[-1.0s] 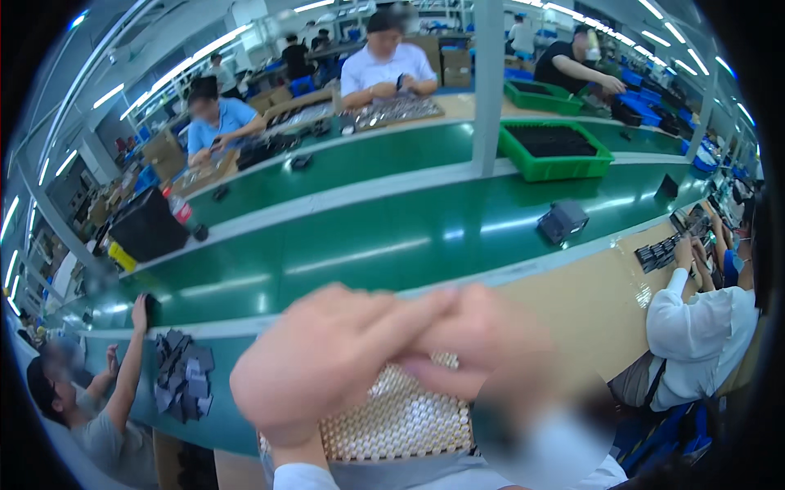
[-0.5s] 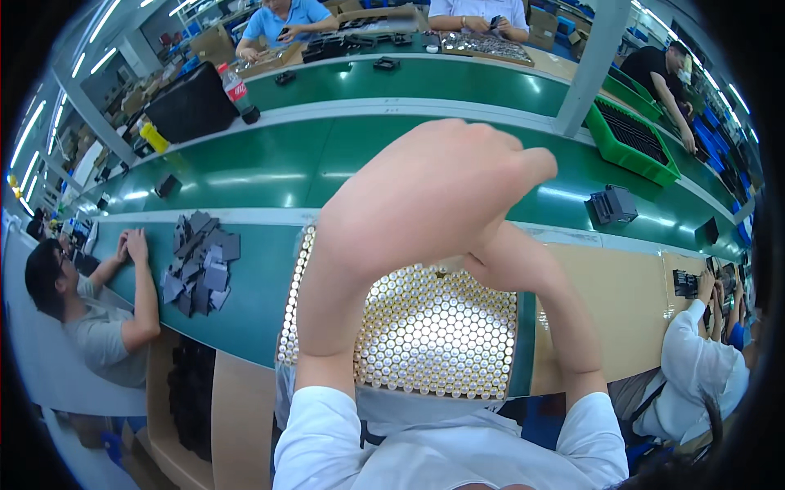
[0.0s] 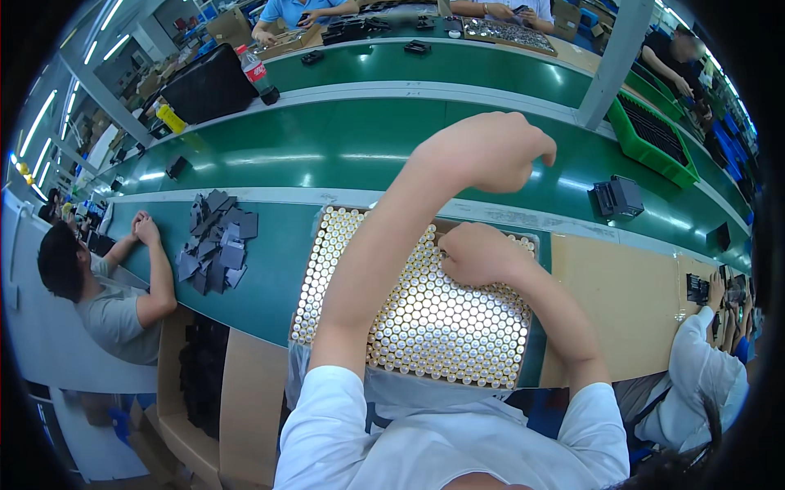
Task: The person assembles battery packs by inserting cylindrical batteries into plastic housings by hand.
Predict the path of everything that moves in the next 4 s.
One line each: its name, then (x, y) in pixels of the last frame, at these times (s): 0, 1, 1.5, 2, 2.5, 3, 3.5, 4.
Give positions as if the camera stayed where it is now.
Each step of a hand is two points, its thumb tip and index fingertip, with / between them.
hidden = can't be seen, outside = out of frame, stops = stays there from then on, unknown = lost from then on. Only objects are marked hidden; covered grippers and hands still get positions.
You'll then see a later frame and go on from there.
black plastic battery housing: (606, 198) (606, 198) (556, 188) (540, 169) (570, 145) (565, 149) (545, 156) (541, 147)
bunch of silver and gold batteries: hidden hidden (623, 177) (621, 167) (587, 164) (567, 172) (557, 169) (548, 150)
left hand: (518, 161)/(537, 159) (558, 178)/(574, 176) (547, 188)/(562, 184) (533, 171)/(541, 155) (564, 144)/(564, 142) (571, 145)/(563, 141) (543, 145)/(537, 135) (548, 149)/(531, 126)
right hand: (458, 263)/(465, 265) (462, 248)/(460, 244) (632, 172)/(627, 162) (635, 163)/(629, 160) (596, 151)/(593, 157) (578, 163)/(578, 170) (562, 161)/(560, 158) (557, 169)/(556, 144)

